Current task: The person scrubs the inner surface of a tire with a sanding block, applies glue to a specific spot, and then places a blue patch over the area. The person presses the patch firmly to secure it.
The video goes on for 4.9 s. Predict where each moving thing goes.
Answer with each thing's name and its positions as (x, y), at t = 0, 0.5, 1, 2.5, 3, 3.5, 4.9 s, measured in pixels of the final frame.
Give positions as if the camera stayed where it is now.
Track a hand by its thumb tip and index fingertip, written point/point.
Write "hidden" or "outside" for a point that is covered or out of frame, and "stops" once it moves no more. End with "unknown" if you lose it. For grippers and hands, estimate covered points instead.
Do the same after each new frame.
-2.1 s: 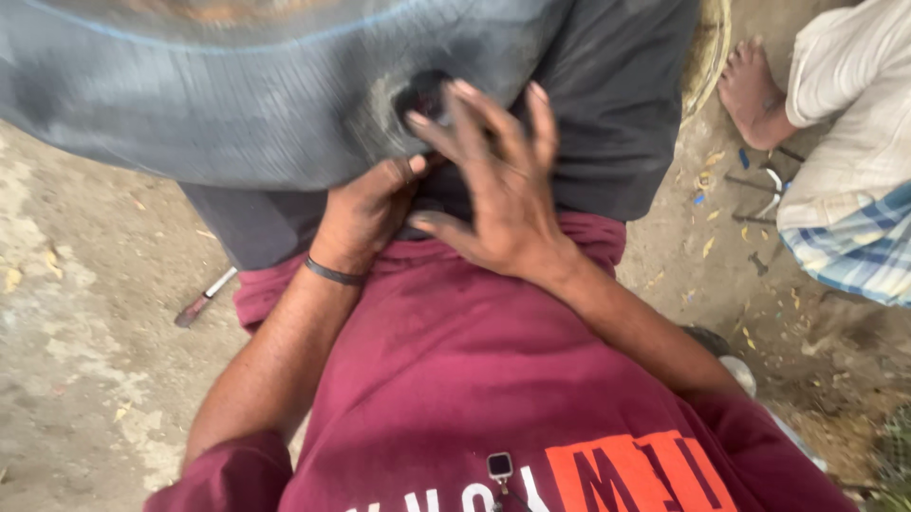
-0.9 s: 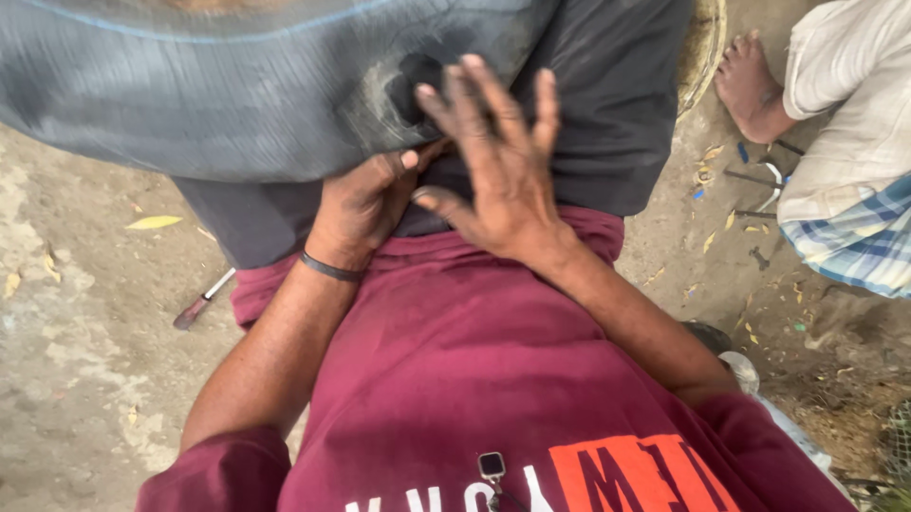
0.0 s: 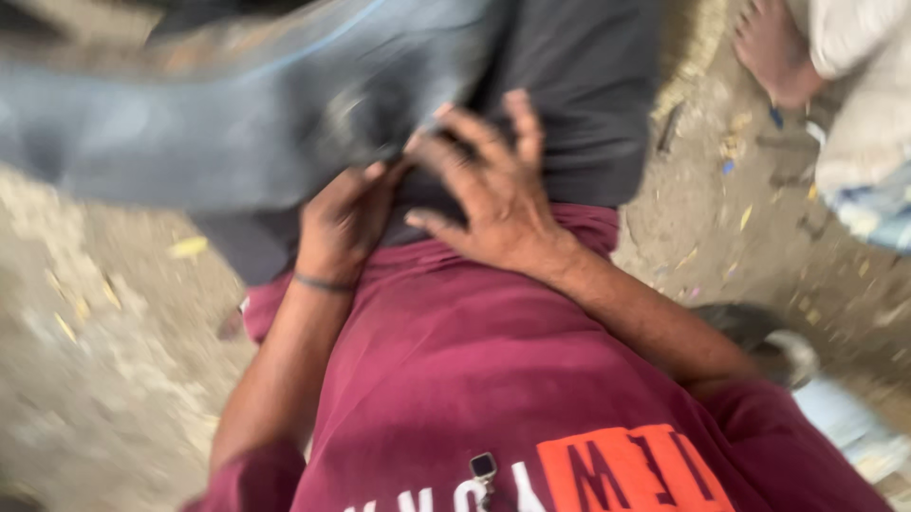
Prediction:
grey rubber inner tube: (249, 114) (250, 40) (219, 36) (235, 76) (234, 116) stops
round blue-backed repair patch: hidden hidden hidden hidden (661, 25) (531, 55) (513, 86)
left hand: (372, 167)/(377, 140) (347, 158)/(352, 97) (353, 163)/(354, 103) (343, 157)/(349, 128) (506, 179)/(531, 150) (511, 54)/(515, 60) (492, 90)/(493, 91)
right hand: (412, 218)/(424, 140) (708, 24)/(706, 43) (526, 53)/(538, 41) unknown

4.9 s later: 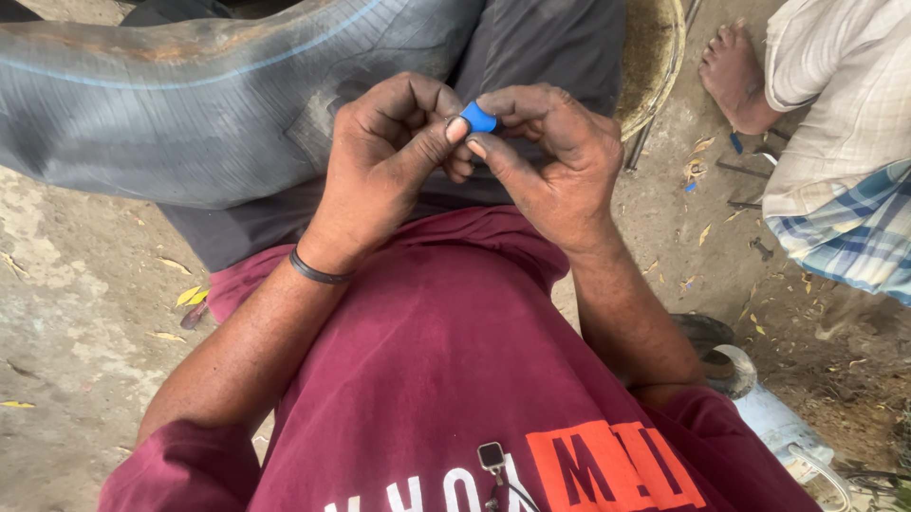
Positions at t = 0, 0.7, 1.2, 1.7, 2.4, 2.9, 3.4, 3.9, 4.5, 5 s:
round blue-backed repair patch: (478, 118) (484, 112) (491, 106) (497, 101) (491, 107) (489, 103) (494, 113) (488, 121) (486, 117) (492, 109)
left hand: (459, 121)/(460, 120) (467, 113)/(464, 118) (440, 62)/(454, 22) (492, 99)/(482, 110) (472, 98)/(477, 112) (468, 106)/(475, 106) (474, 117)/(473, 87) (472, 122)/(465, 115) (484, 126)/(479, 109) (487, 129)/(481, 109)
right hand: (477, 129)/(490, 109) (500, 128)/(526, 121) (453, 117)/(455, 107) (510, 110)/(509, 105) (491, 123)/(515, 84) (500, 108)/(523, 91) (489, 115)/(501, 109) (485, 122)/(496, 118) (494, 120)/(505, 108) (499, 124)/(506, 110)

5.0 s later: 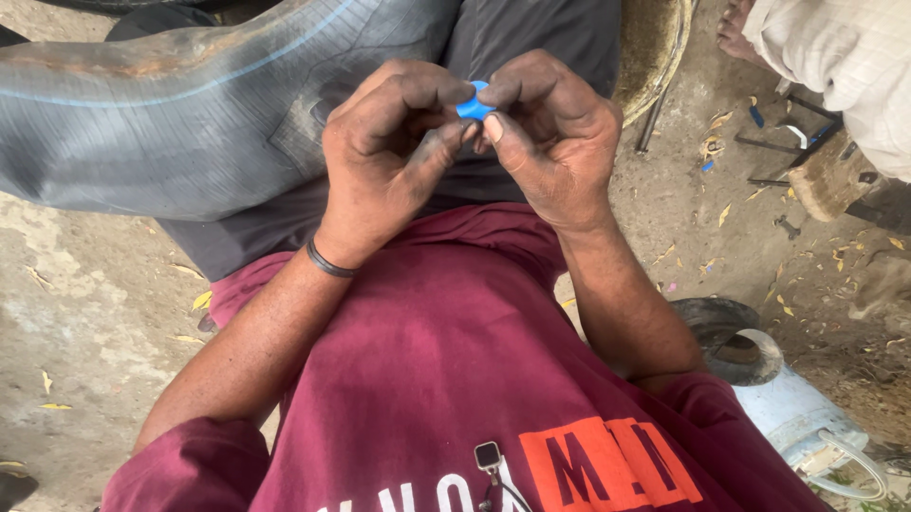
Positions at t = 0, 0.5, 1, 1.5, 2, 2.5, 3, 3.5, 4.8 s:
round blue-backed repair patch: (475, 101) (476, 108) (482, 123) (476, 131) (467, 104) (471, 111) (484, 121) stops
left hand: (472, 121)/(464, 101) (469, 111)/(455, 105) (468, 118)/(465, 121) (471, 122)/(467, 125) (467, 117)/(459, 113) (458, 112)/(464, 114) (475, 129)/(473, 119) (461, 124)/(456, 130) (468, 127)/(470, 130)
right hand: (485, 115)/(490, 101) (481, 104)/(489, 99) (476, 128)/(491, 114) (477, 135)/(502, 142) (480, 124)/(487, 117) (491, 111)/(494, 109) (495, 117)/(507, 125) (603, 73)/(613, 75) (492, 127)/(498, 128)

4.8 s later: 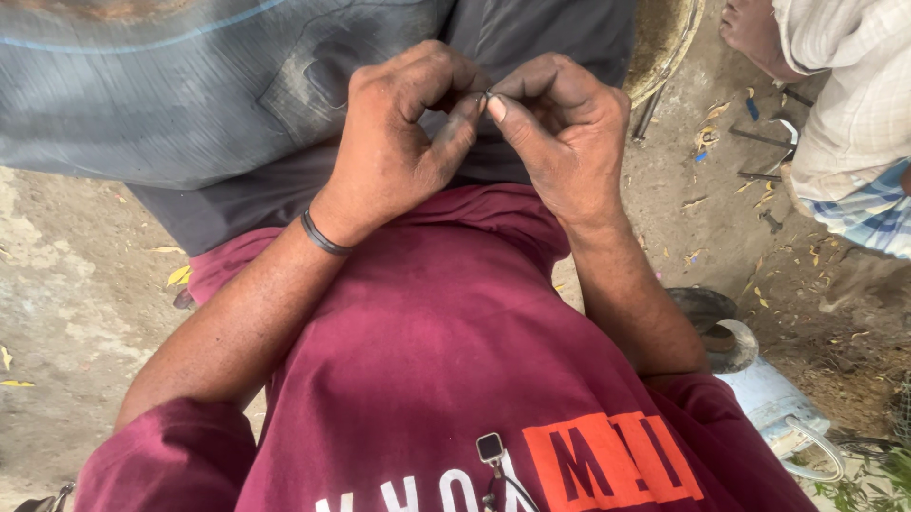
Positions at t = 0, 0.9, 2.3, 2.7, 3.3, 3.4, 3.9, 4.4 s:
grey rubber inner tube: (214, 78) (214, 78) (207, 122) (227, 122) (207, 130) (206, 128) (196, 123) (208, 121)
round blue-backed repair patch: (487, 97) (486, 43) hidden hidden (385, 117) (382, 116) (375, 118) (373, 118)
left hand: (473, 96)/(476, 99) (322, 203)/(333, 174) (312, 132)/(340, 104) (322, 128)/(354, 99) (345, 133)/(359, 104) (359, 142)/(363, 109) (362, 149)/(354, 117) (362, 137)/(350, 111)
right hand: (498, 98)/(505, 100) (501, 56)/(505, 47) unknown

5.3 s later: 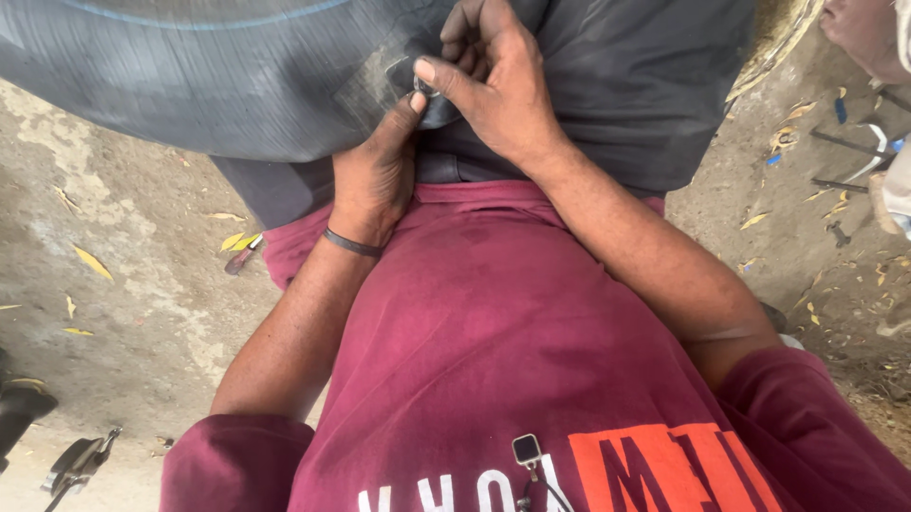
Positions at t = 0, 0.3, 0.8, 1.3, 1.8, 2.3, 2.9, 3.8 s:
grey rubber inner tube: (256, 74) (254, 70) (256, 71) (258, 71) (257, 63) (318, 26) outside (319, 28)
round blue-backed repair patch: (426, 81) (422, 82) (422, 78) (422, 77) (419, 68) (375, 80) (367, 64) hidden
wooden block: hidden hidden hidden hidden hidden hidden (579, 166) (666, 166)
left hand: (413, 102)/(399, 67) (413, 101)/(399, 69) (409, 101)/(398, 69) (410, 103)/(394, 67) (405, 108)/(393, 73) (390, 93)/(392, 83) (381, 59)/(372, 51) (381, 51)/(366, 56)
right hand: (422, 71)/(455, 41) (423, 72)/(456, 44) (430, 62)/(452, 41) (416, 63)/(452, 43) (410, 72)/(444, 45) (424, 91)/(426, 58) (576, 156)/(599, 161) (647, 143)/(666, 153)

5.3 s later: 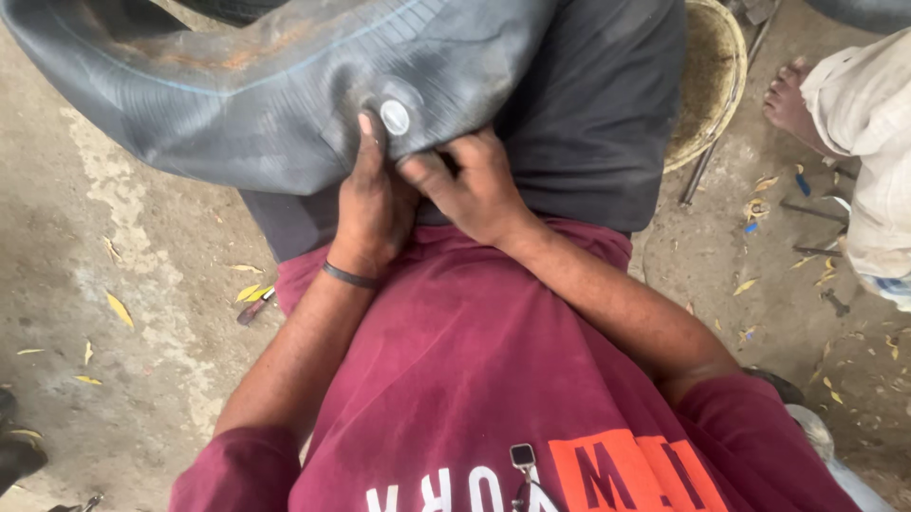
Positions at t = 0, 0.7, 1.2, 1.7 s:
grey rubber inner tube: (285, 97) (256, 104) (334, 82) (286, 76)
round blue-backed repair patch: (394, 117) (383, 105) (336, 118) (243, 84)
wooden block: hidden (413, 166) (370, 180) (279, 151)
left hand: (364, 118)/(417, 105) (336, 122)/(398, 101) (307, 136)/(359, 130) (216, 96)/(283, 106)
right hand: (426, 155)/(437, 156) (457, 104)/(455, 134) (793, 169)/(695, 116) (621, 235)/(622, 234)

